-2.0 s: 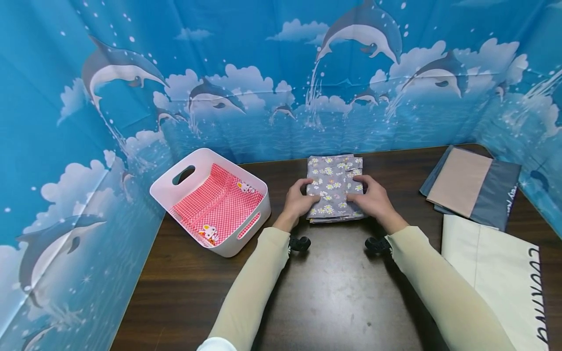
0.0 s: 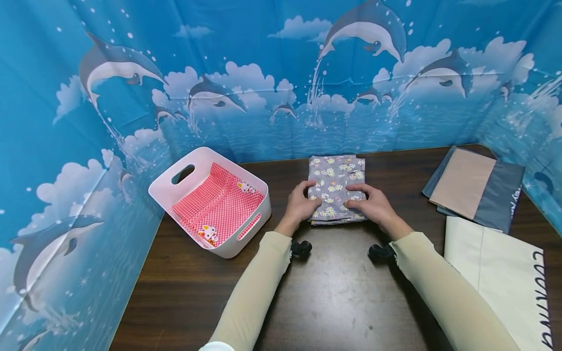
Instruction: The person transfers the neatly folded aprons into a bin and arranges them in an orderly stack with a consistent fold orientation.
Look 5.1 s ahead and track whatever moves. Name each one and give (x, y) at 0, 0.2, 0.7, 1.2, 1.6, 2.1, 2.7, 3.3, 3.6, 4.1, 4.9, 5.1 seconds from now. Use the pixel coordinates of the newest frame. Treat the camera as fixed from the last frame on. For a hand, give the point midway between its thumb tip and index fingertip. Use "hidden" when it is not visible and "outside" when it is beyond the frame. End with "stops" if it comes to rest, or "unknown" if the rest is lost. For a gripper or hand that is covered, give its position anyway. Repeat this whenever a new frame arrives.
purple daisy-print folded apron: (337, 189) (337, 190) (337, 189) (337, 189) (337, 189) (337, 190) (337, 189) (336, 190) (337, 189) (337, 189) (338, 175) (338, 167)
left hand: (312, 191) (312, 191) (312, 191) (312, 191) (312, 191) (312, 191) (312, 191) (312, 191) (312, 191) (311, 190) (311, 175) (310, 166)

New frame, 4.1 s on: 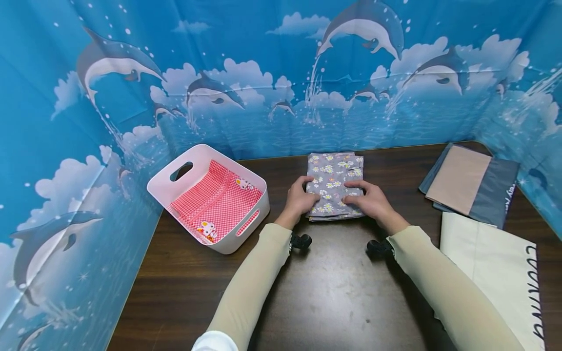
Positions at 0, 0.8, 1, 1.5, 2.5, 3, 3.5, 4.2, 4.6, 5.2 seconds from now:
purple daisy-print folded apron: (335, 185) (336, 172) (336, 163) (335, 153) (332, 145) (329, 147) (322, 150) (305, 154) (292, 156) (271, 159)
left hand: (309, 187) (310, 172) (309, 163) (306, 152) (302, 144) (300, 147) (294, 150) (277, 154) (262, 156) (242, 162)
right hand: (337, 192) (340, 179) (339, 171) (338, 159) (336, 152) (334, 153) (328, 155) (313, 155) (301, 157) (281, 160)

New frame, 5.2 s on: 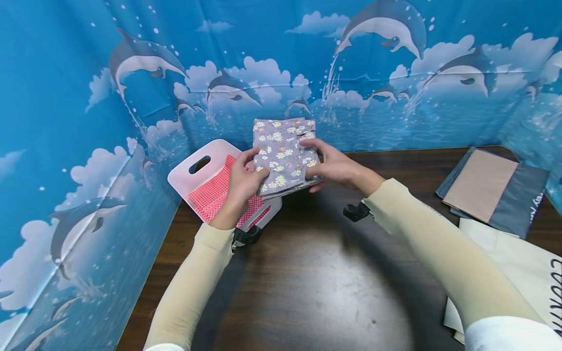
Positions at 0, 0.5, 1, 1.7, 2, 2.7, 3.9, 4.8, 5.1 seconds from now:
purple daisy-print folded apron: (285, 156) (267, 157) (245, 162) (225, 167) (219, 169) (216, 170) (215, 173) (217, 179) (217, 179)
left hand: (257, 158) (238, 161) (217, 169) (197, 176) (193, 178) (193, 180) (191, 183) (192, 190) (192, 190)
right hand: (295, 158) (280, 161) (264, 162) (252, 171) (250, 173) stops

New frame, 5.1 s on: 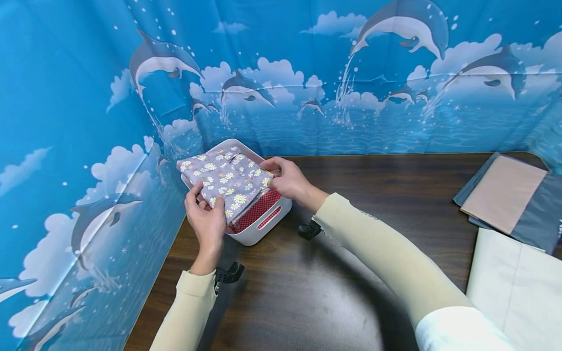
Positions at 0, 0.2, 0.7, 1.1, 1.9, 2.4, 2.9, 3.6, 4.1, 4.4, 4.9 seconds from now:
purple daisy-print folded apron: (227, 179) (227, 179) (224, 177) (223, 176) (240, 195) stops
left hand: (204, 189) (205, 189) (203, 187) (204, 185) (194, 184) (208, 188) (242, 183) (311, 185) (320, 181) (325, 182) (331, 191)
right hand: (258, 175) (259, 175) (258, 171) (258, 169) (261, 162) (275, 163) (301, 165) (350, 168) (378, 170) (389, 171) (406, 176)

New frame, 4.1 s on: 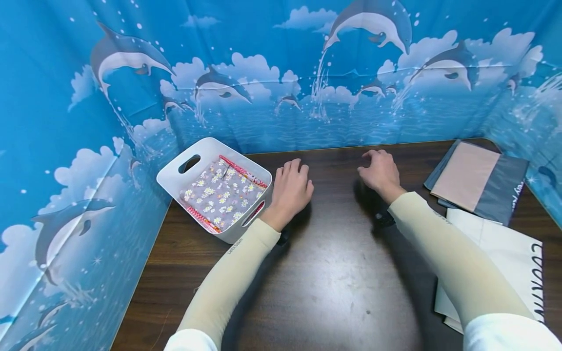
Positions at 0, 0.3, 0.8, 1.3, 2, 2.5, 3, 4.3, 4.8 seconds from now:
gray and beige folded apron: (479, 181) (479, 181) (479, 181) (479, 181) (479, 181) (475, 180) (464, 177) (407, 173) (402, 172)
left hand: (301, 175) (306, 176) (311, 185) (314, 195) unknown
right hand: (355, 162) (364, 163) (381, 166) (397, 167) (419, 176) (414, 177) (402, 177) (407, 173) (404, 179)

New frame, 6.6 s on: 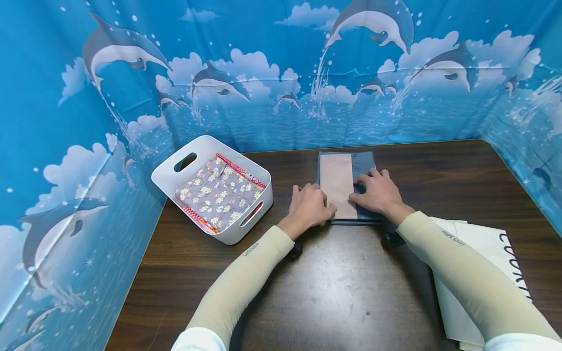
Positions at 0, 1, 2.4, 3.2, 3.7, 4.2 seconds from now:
gray and beige folded apron: (348, 185) (340, 193) (337, 187) stops
left hand: (319, 208) (317, 201) (308, 188) stops
right hand: (346, 189) (344, 189) (347, 175) (343, 179) stops

